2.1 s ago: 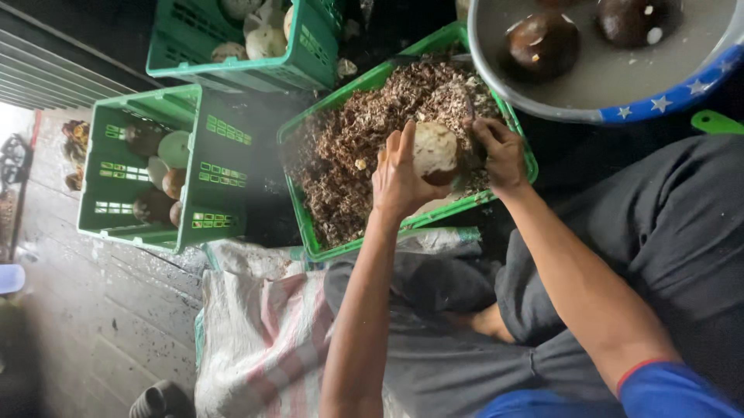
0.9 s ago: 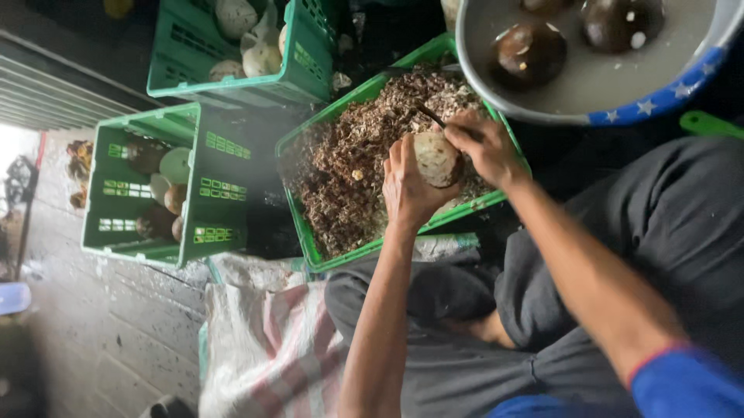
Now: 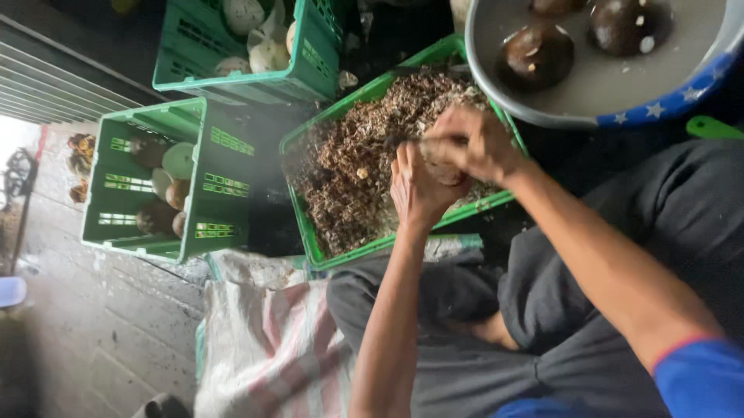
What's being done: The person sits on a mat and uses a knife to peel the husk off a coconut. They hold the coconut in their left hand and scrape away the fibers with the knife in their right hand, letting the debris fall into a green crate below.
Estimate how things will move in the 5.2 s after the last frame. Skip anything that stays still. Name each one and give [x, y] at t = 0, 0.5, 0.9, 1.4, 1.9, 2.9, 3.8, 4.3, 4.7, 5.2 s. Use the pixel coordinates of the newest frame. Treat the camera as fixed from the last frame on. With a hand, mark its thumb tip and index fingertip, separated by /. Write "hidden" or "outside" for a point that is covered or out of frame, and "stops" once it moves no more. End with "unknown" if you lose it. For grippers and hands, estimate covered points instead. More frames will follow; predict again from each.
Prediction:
partly peeled coconut: [442, 164] [436, 169] [426, 171] [412, 166] [422, 167] [416, 167] [424, 162] [427, 161] [416, 159] [425, 155]
small black peeling knife: [439, 139] [474, 119] [468, 123] [395, 180] [428, 140] [444, 140] [432, 140] [428, 129] [409, 150] [453, 137]
left hand: [471, 189]/[420, 142] [463, 198]/[409, 146] [461, 189]/[392, 146] [441, 198]/[394, 152] [451, 194]/[398, 147] [452, 182]/[383, 155] [454, 177]/[394, 141] [455, 183]/[396, 141] [449, 183]/[393, 139] [458, 182]/[393, 133]
right hand: [423, 144]/[428, 139] [467, 126]/[465, 124] [464, 131]/[463, 132] [403, 177]/[404, 173] [416, 146]/[415, 142] [435, 136]/[434, 140] [424, 143]/[419, 136] [428, 135]/[436, 131] [418, 155]/[414, 148] [447, 139]/[447, 136]

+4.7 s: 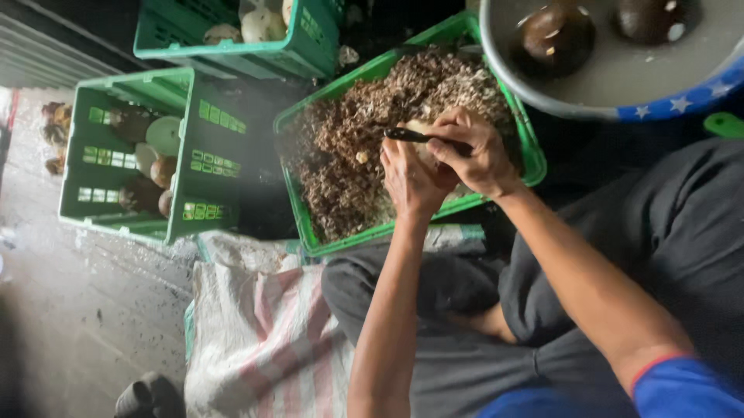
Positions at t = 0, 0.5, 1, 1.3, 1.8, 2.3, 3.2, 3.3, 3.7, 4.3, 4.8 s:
partly peeled coconut: [425, 149] [436, 145] [439, 151] [436, 147] [438, 147] stops
small black peeling knife: [421, 138] [466, 127] [434, 120] [434, 125] [449, 121] [453, 118] [481, 109] [472, 133] [465, 135] [458, 111] [455, 125]
left hand: [459, 175]/[403, 126] [469, 174]/[403, 120] [471, 179]/[412, 128] [470, 173]/[412, 124] [472, 172]/[413, 123] [474, 169]/[412, 123] [485, 178]/[417, 109] [469, 178]/[421, 122] stops
right hand: [429, 144]/[426, 136] [460, 128]/[460, 125] [437, 123]/[437, 119] [434, 131]/[433, 127] [441, 130]/[440, 123] [452, 127]/[450, 122] [483, 117]/[479, 114] [464, 135]/[461, 130] [444, 129]/[449, 137] [450, 116]/[451, 120] [451, 130]/[449, 124]

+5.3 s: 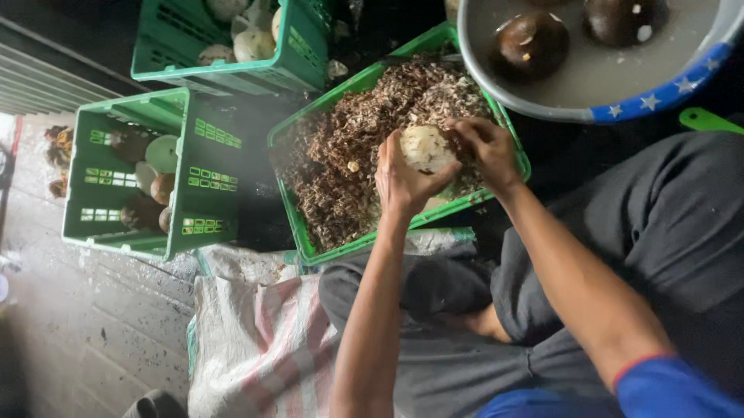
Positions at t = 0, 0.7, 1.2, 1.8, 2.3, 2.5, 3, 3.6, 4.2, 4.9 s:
small black peeling knife: [458, 137] [431, 129] [438, 122] [453, 121] [460, 137] [440, 135] [448, 122] [461, 119] [432, 131] [462, 109]
left hand: [455, 172]/[401, 131] [461, 175]/[406, 124] [459, 177]/[408, 126] [464, 170]/[403, 125] [470, 180]/[411, 130] [465, 176]/[409, 132] [466, 175]/[406, 129] [463, 184]/[411, 130] [463, 177]/[413, 126] [454, 187]/[422, 122]
right hand: [452, 126]/[449, 124] [428, 136]/[430, 130] [441, 126]/[441, 122] [456, 127]/[456, 126] [453, 143]/[453, 144] [439, 142]/[440, 135] [443, 129]/[442, 123] [457, 127]/[456, 127] [435, 134]/[440, 131] [465, 115]/[463, 118]

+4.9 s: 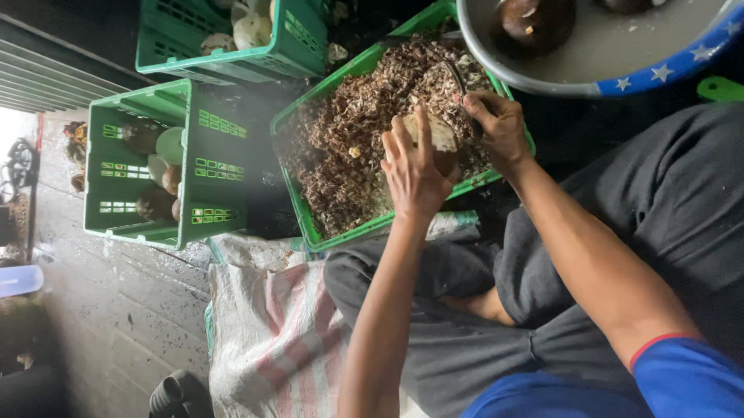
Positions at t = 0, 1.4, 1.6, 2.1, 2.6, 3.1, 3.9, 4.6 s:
partly peeled coconut: [432, 142] [428, 134] [424, 132] [433, 142] outside [438, 121] [427, 139] [428, 128]
small black peeling knife: [462, 91] [429, 108] [429, 116] [461, 103] [491, 93] [491, 79] [441, 111] [461, 113]
left hand: [454, 171]/[418, 106] [459, 163]/[407, 112] [459, 161]/[408, 109] [463, 169]/[407, 116] outside [472, 145]/[407, 94] [463, 161]/[403, 121] [461, 150]/[404, 112]
right hand: [465, 97]/[463, 99] [430, 115]/[431, 108] [425, 123]/[426, 116] [460, 113]/[454, 116] [492, 98]/[483, 102] [489, 91]/[486, 96] [443, 123]/[441, 119] [450, 114]/[451, 108]

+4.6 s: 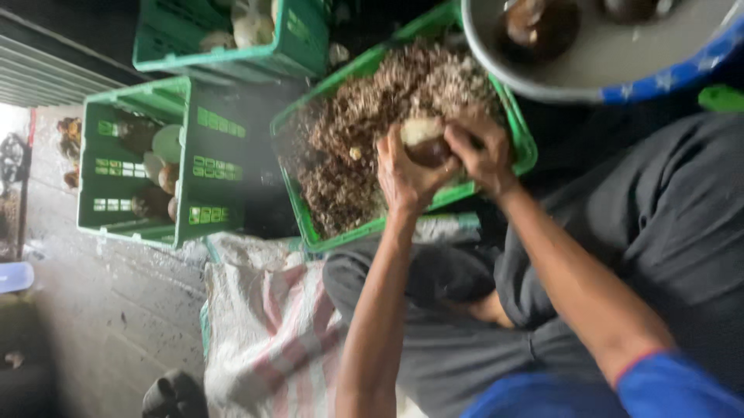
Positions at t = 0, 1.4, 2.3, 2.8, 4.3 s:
small black peeling knife: [458, 128] [452, 119] [419, 143] [438, 119] [450, 108]
left hand: [458, 163]/[402, 125] [457, 169]/[409, 122] [456, 181]/[411, 128] [462, 175]/[414, 117] [462, 164]/[410, 117]
right hand: [447, 128]/[448, 122] [447, 124]/[447, 121] [425, 146]/[426, 139] [436, 123]/[437, 118] [435, 112]/[430, 108]

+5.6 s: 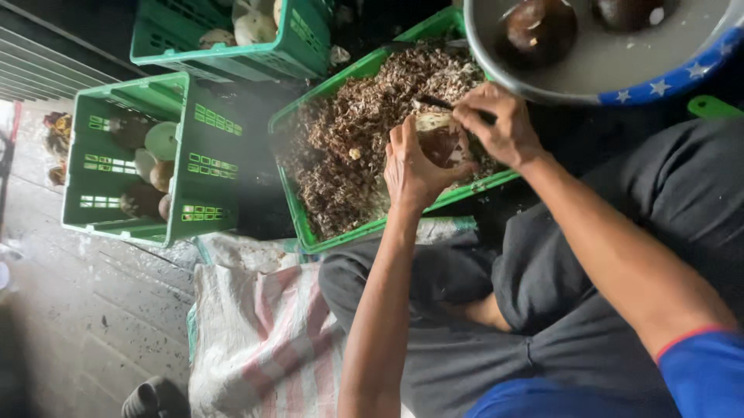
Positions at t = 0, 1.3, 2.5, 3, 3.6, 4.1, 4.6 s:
small black peeling knife: [449, 107] [409, 149] [464, 80] [433, 120] [455, 106] [466, 94] [405, 138]
left hand: [470, 174]/[414, 117] [463, 156]/[420, 121] [468, 175]/[413, 110] [456, 166]/[411, 113] [466, 165]/[411, 112] [475, 162]/[406, 100] [465, 161]/[412, 109]
right hand: [454, 108]/[458, 115] [412, 149]/[416, 134] [465, 90]/[462, 92] [431, 124]/[429, 118] [454, 111]/[456, 109] [472, 102]/[470, 104] [414, 138]/[414, 129]

